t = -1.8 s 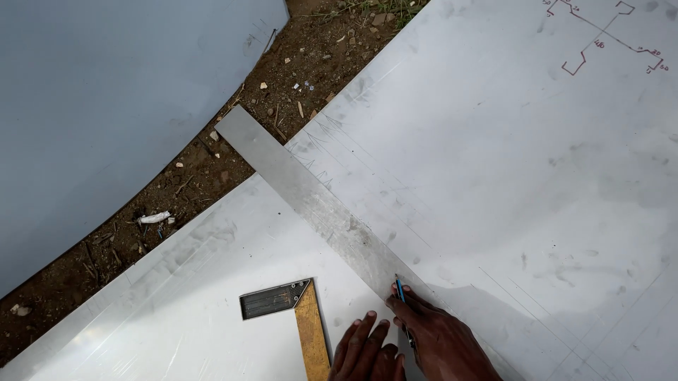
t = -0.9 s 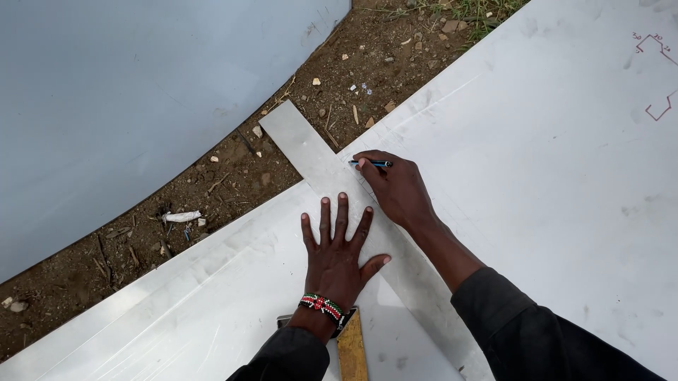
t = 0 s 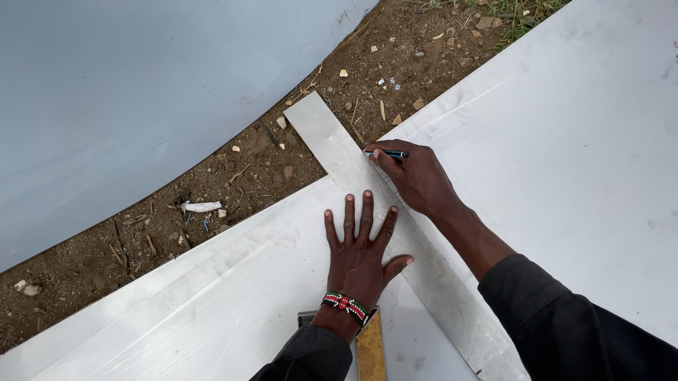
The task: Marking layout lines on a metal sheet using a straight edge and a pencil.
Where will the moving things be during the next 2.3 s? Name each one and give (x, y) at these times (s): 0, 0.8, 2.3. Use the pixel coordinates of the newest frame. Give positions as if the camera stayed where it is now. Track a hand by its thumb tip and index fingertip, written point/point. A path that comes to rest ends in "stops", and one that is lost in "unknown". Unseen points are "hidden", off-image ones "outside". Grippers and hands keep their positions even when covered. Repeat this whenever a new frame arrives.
long steel straight edge: (488, 351) (490, 354) (505, 357)
blue pencil: (388, 155) (453, 231) (498, 286)
right hand: (381, 155)/(371, 152) (438, 231)/(459, 255) (493, 284)/(478, 295)

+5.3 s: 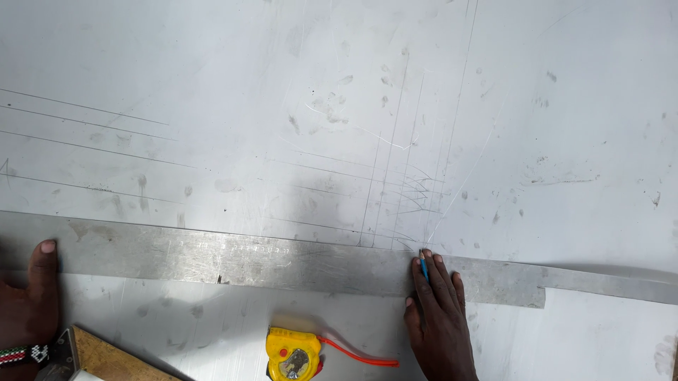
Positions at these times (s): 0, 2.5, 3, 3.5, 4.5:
long steel straight edge: (225, 260) (230, 245) (232, 247) (225, 244) (215, 242)
left hand: (47, 244)/(33, 298) (56, 226)/outside (58, 225)/outside (55, 227)/outside (44, 227)/outside

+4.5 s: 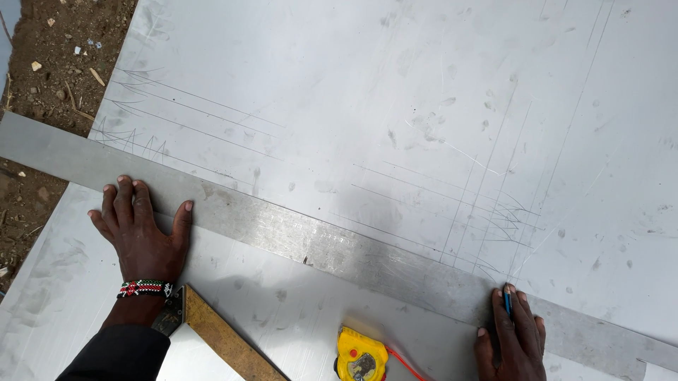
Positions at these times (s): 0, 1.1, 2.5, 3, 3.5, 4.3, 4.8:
long steel straight edge: (315, 241) (313, 243) (319, 242) (316, 239) (309, 244) (275, 248) (271, 245)
blue pencil: (507, 303) (510, 301) hidden hidden (433, 198) (62, 125) (57, 124)
left hand: (187, 205)/(141, 185) (185, 204)/(137, 180) (238, 224)/(193, 196) (239, 220)/(167, 182) (248, 222)/(162, 186) (244, 219)/(159, 188) (242, 219)/(160, 188)

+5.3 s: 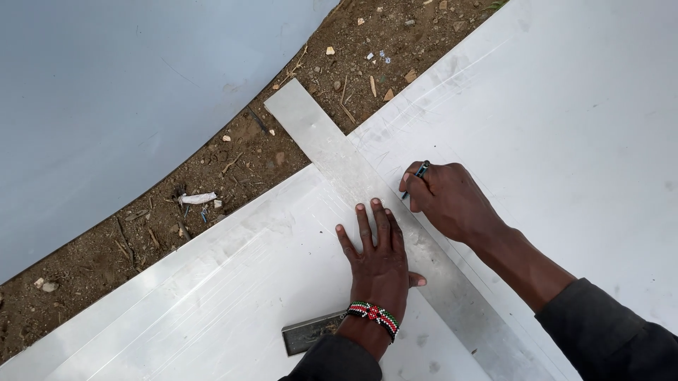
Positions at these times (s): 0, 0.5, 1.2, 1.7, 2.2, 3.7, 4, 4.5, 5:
blue pencil: (417, 177) (477, 248) (379, 145) (599, 380) outside outside outside outside outside
left hand: (438, 277)/(387, 210) (427, 277)/(390, 212) (427, 279)/(390, 215) (427, 275)/(388, 210) (426, 275)/(386, 210) outside/(518, 345) outside/(525, 347) outside/(525, 347) outside/(523, 349)
right hand: (414, 177)/(410, 207) (466, 240)/(464, 266) (377, 148)/(364, 154) (587, 372)/outside outside outside outside outside outside

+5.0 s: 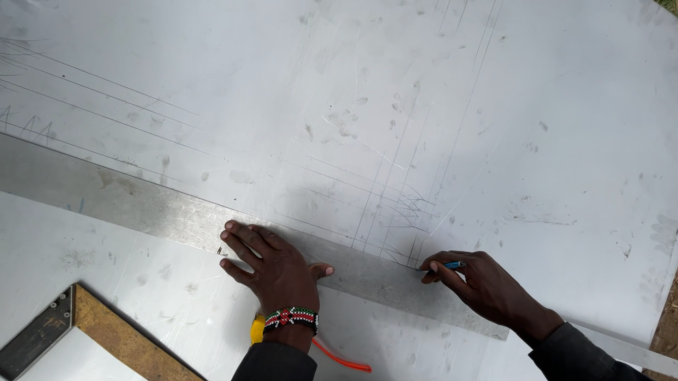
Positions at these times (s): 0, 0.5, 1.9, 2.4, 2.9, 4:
long steel straight edge: (227, 230) (224, 230) (212, 235) (221, 230) (266, 193) outside
blue pencil: (446, 266) (350, 241) (455, 259) hidden hidden outside
left hand: (337, 268)/(246, 229) (332, 267)/(247, 228) (332, 261)/(239, 235) (298, 254)/(278, 221) (336, 217)/(310, 198) (332, 31)/(304, 5)
right hand: (429, 262)/(417, 275) (333, 239)/(324, 246) (292, 240)/(263, 219) unknown

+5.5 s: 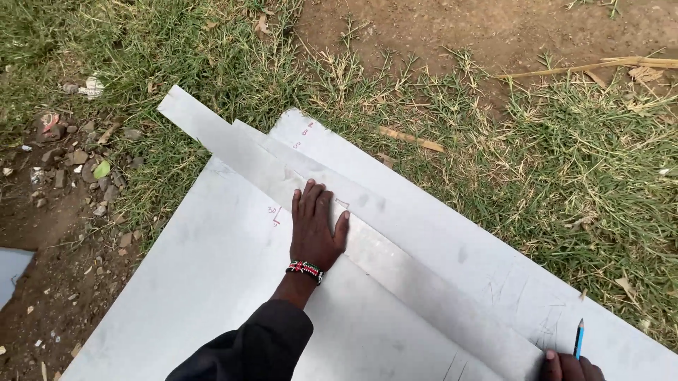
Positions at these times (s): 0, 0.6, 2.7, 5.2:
long steel straight edge: (366, 246) (330, 280) (305, 273) (305, 282)
left hand: (345, 214)/(332, 195) (291, 255)/(252, 232) (271, 250)/(238, 236) (271, 249)/(238, 233)
right hand: (555, 351)/(556, 363) (521, 352)/(531, 350) unknown

